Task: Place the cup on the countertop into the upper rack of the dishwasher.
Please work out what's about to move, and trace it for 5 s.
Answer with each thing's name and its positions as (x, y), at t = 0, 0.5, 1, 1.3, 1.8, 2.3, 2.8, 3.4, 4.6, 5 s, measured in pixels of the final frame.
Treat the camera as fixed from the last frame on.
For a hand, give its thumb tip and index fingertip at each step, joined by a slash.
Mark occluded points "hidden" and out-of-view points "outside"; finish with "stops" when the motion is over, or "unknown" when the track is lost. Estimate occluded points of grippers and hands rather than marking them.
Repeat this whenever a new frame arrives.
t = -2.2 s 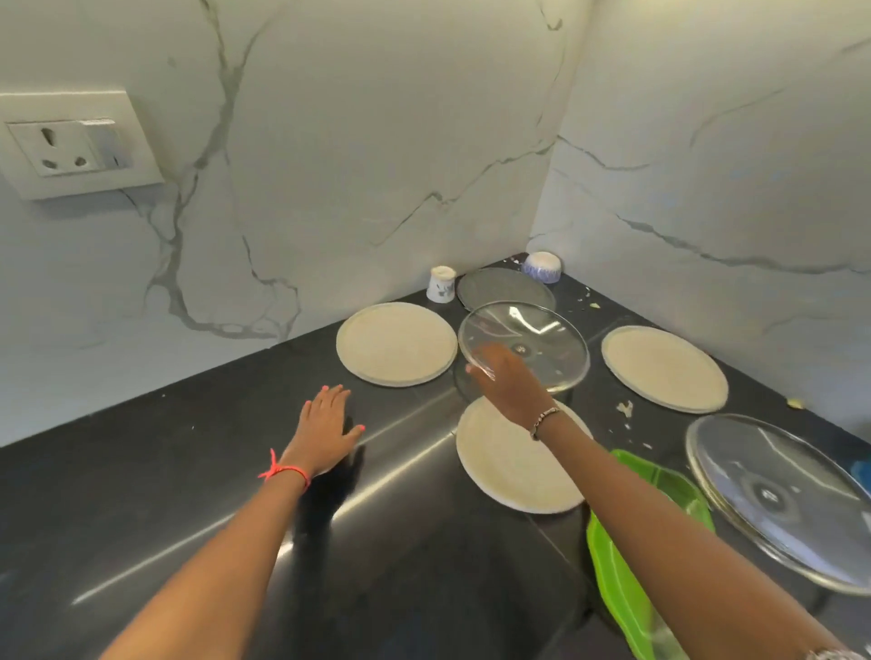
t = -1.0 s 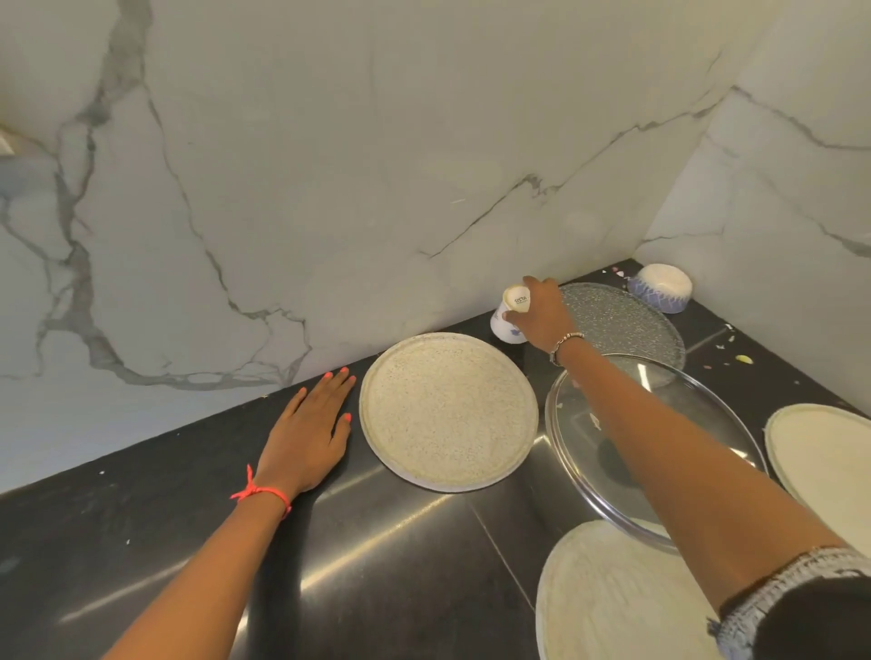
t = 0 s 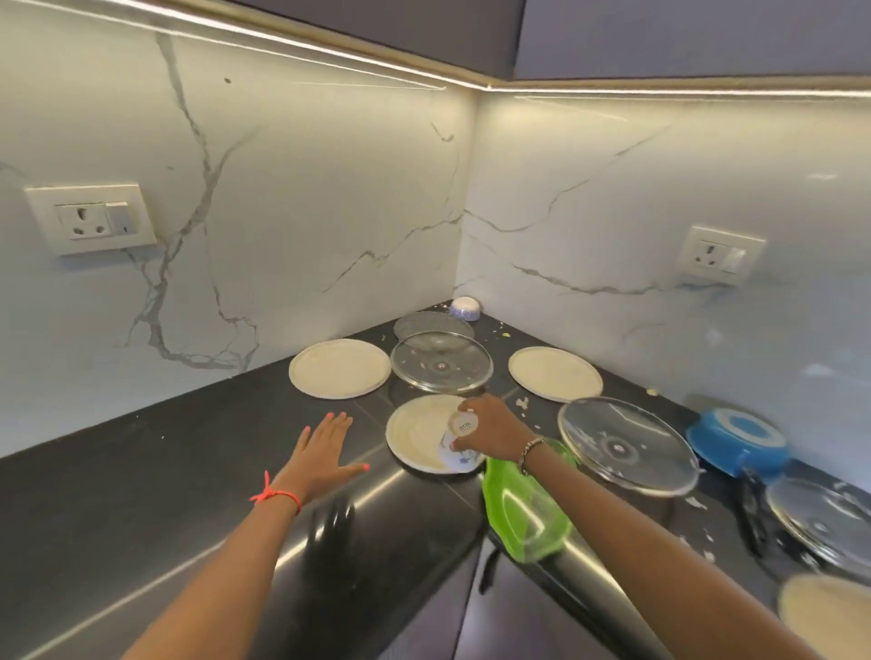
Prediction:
small white cup with blue print: (461, 441) outside outside hidden hidden hidden hidden hidden outside outside
left hand: (368, 462)/(348, 411) (461, 657)/(432, 558) outside outside unknown
right hand: (452, 445)/(460, 407) outside/(571, 602) outside unknown

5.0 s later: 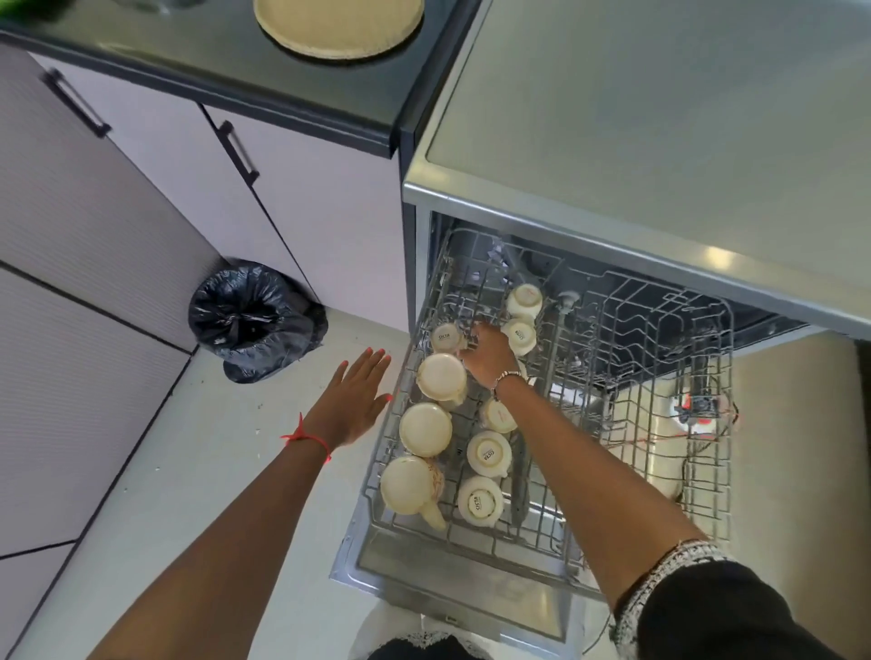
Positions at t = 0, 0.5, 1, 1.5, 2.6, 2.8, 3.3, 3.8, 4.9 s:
left hand: (388, 389)/(386, 350) (326, 503)/(325, 450) (133, 494)/(129, 433) outside outside outside outside outside outside
right hand: (462, 351)/(472, 332) (370, 463)/(379, 418) (163, 474)/(187, 425) outside/(31, 324) outside outside outside outside outside

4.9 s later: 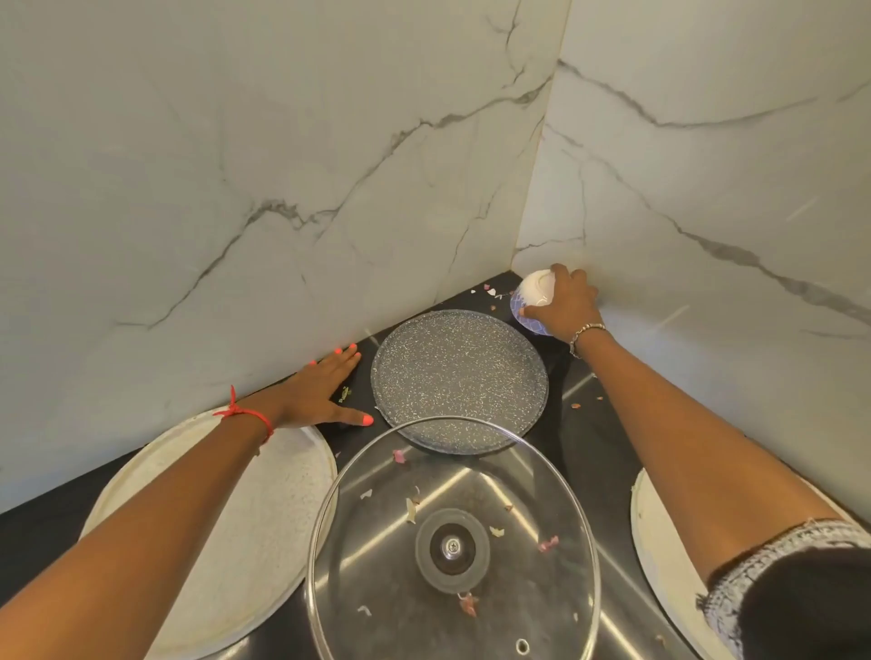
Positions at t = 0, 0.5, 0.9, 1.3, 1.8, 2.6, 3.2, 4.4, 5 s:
white bowl with blue pattern: (536, 299) (602, 384) (659, 621) outside hidden hidden hidden hidden hidden
left hand: (380, 422)/(361, 349) (360, 446)/(340, 361) outside/(352, 517) outside unknown
right hand: (523, 311)/(551, 270) (567, 407)/(621, 331) outside/(676, 533) outside unknown

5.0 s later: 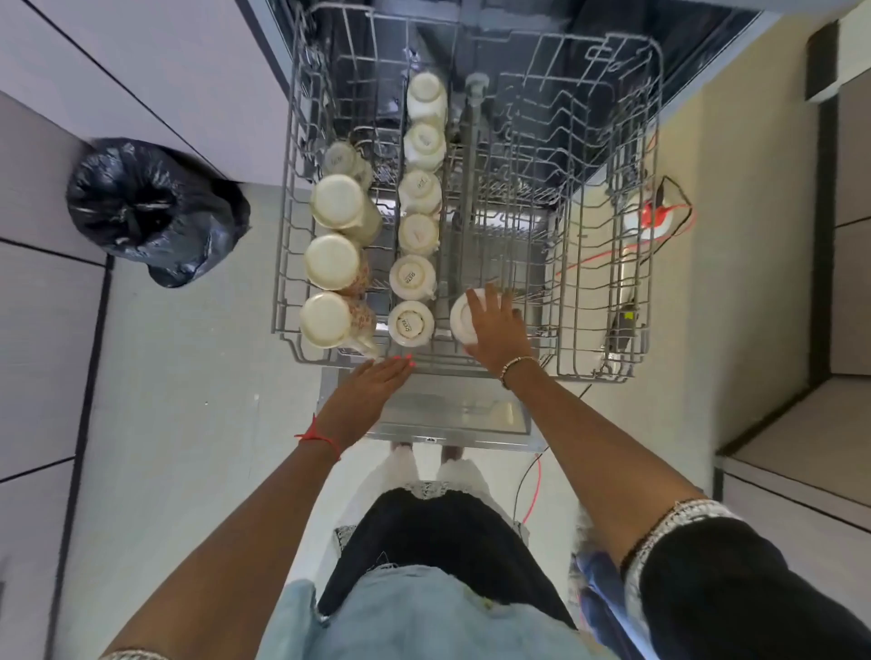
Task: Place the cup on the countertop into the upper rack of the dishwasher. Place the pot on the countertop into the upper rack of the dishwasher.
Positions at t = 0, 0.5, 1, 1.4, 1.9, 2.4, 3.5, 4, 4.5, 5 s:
left hand: (354, 402)/(403, 368) (371, 406)/(404, 368) (381, 413)/(390, 368) (327, 415)/(305, 395) (41, 453)/(43, 419) outside outside outside outside outside
right hand: (467, 342)/(475, 286) (474, 353)/(475, 294) (468, 361)/(463, 312) (390, 374)/(375, 320) (128, 362)/(125, 302) outside outside outside outside outside

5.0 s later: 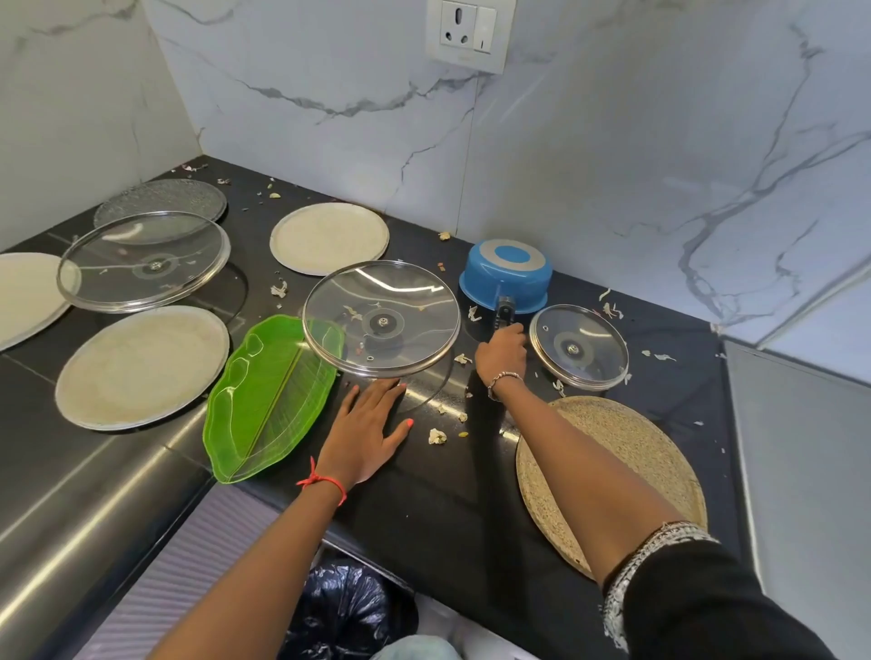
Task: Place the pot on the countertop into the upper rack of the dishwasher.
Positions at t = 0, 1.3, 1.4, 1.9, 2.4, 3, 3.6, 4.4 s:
blue saucepan with black handle: (505, 276) (557, 438) (559, 505) outside outside hidden hidden hidden
left hand: (409, 418)/(402, 379) (398, 577)/(402, 523) (407, 636)/(411, 573) outside outside unknown
right hand: (490, 346)/(509, 332) (560, 592)/(590, 580) outside outside outside unknown

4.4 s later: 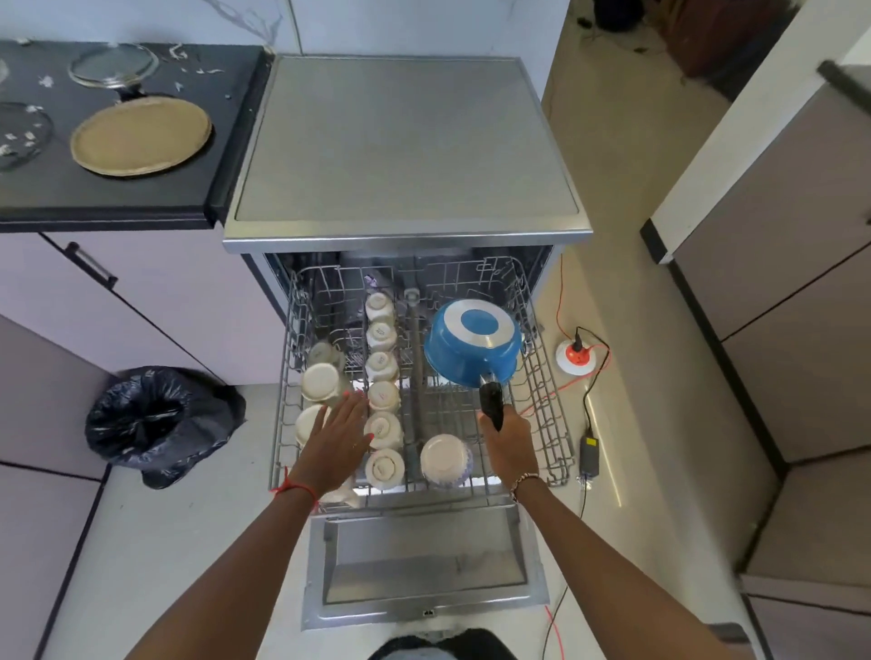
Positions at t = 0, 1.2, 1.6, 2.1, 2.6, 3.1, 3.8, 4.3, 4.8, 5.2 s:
blue saucepan with black handle: (472, 343) (433, 269) (440, 276) (441, 286) (441, 286) (441, 286) (441, 286) (441, 286) hidden hidden
grey wire upper dishwasher rack: (419, 388) (419, 388) (419, 388) (419, 388) (419, 388) (419, 388) (419, 388) (419, 388) (411, 290) (408, 287)
left hand: (372, 435)/(364, 409) (293, 363)/(291, 321) (295, 363)/(291, 318) (319, 367)/(302, 333) (389, 480)/(396, 465) (375, 552)/(399, 520) (379, 483)/(397, 461) (380, 367)/(390, 359) (384, 294)/(394, 289) (380, 289)/(389, 282)
right hand: (482, 412)/(486, 419) (449, 355)/(459, 356) (451, 362)/(455, 368) (463, 385)/(473, 371) (442, 474)/(446, 460) (468, 552)/(446, 520) (460, 480)/(441, 459) (436, 346)/(428, 345) (433, 293)/(424, 290) (432, 286)/(423, 283)

